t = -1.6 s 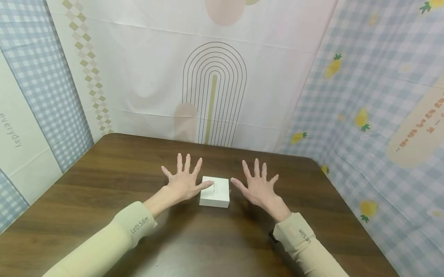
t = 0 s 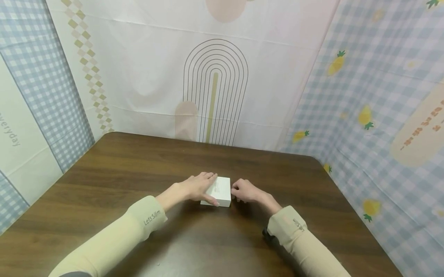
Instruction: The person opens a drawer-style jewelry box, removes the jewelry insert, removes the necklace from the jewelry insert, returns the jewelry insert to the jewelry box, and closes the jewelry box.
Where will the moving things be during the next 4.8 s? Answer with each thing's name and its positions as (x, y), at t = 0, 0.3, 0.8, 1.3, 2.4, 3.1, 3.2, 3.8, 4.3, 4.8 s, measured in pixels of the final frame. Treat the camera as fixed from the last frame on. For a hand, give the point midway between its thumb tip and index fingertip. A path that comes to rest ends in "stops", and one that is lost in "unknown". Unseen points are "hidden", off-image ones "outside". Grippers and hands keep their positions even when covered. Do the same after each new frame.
right hand: (234, 195) (235, 195) (238, 195) (239, 195) (243, 195) (245, 195) (245, 195) (247, 195) (250, 196) (252, 196)

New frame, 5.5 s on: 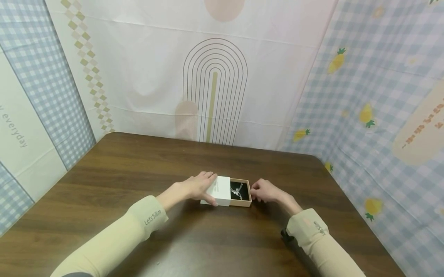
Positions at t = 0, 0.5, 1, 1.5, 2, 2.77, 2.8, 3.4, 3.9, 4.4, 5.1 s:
black square jewelry insert: (239, 191) (239, 191) (239, 191) (240, 192) (240, 192) (240, 191) (240, 191) (243, 188) (252, 177) (266, 164) (275, 163)
silver pendant necklace: (237, 192) (237, 192) (237, 192) (237, 192) (237, 192) (237, 192) (237, 192) (241, 188) (251, 177) (265, 163) (274, 162)
right hand: (254, 196) (255, 195) (248, 185) (247, 192) (246, 190) (247, 185) (247, 185) (250, 178) (260, 167) (274, 154) (283, 153)

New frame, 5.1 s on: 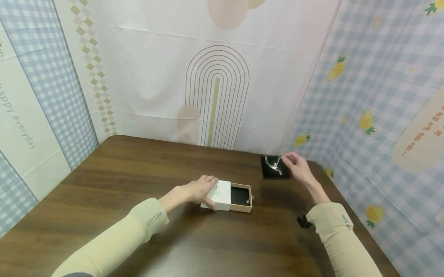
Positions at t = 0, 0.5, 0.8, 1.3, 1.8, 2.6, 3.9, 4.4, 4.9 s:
left hand: (220, 193) (223, 190) (237, 175) (253, 163) (260, 161) (266, 166) (267, 168) stops
right hand: (283, 157) (285, 157) (286, 157) (286, 156) (285, 156) (285, 157) (271, 161) stops

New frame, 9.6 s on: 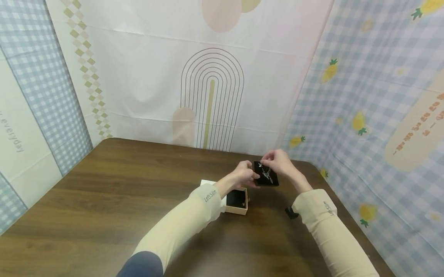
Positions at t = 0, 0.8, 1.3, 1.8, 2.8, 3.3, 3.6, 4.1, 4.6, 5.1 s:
black square jewelry insert: (266, 174) (269, 179) (266, 180) (265, 180) (264, 181) (265, 182) (265, 183) (265, 184) (263, 179) (259, 173)
silver pendant necklace: (267, 174) (269, 179) (269, 178) (271, 173) (275, 158) (276, 158) (277, 159) (279, 156) (280, 162) (284, 165)
left hand: (259, 173) (261, 178) (259, 178) (258, 178) (257, 180) (258, 180) (258, 181) (258, 183) (255, 176) (252, 171)
right hand: (263, 161) (267, 157) (272, 149) (279, 142) (288, 129) (292, 127) (294, 126) (295, 124) (297, 130) (298, 141)

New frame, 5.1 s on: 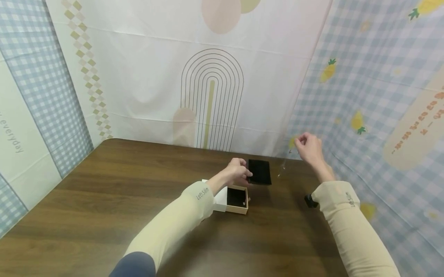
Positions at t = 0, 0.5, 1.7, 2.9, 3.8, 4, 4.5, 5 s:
black square jewelry insert: (259, 172) (258, 170) (256, 171) (254, 170) (257, 169) (257, 170) (258, 175) (256, 182)
silver pendant necklace: (284, 165) (287, 173) (285, 184) stops
left hand: (252, 170) (250, 168) (248, 169) (248, 170) (249, 167) (249, 166) (236, 188) (229, 192)
right hand: (298, 140) (300, 150) (294, 168) (288, 175) (265, 171) (265, 171) (269, 177) (268, 184)

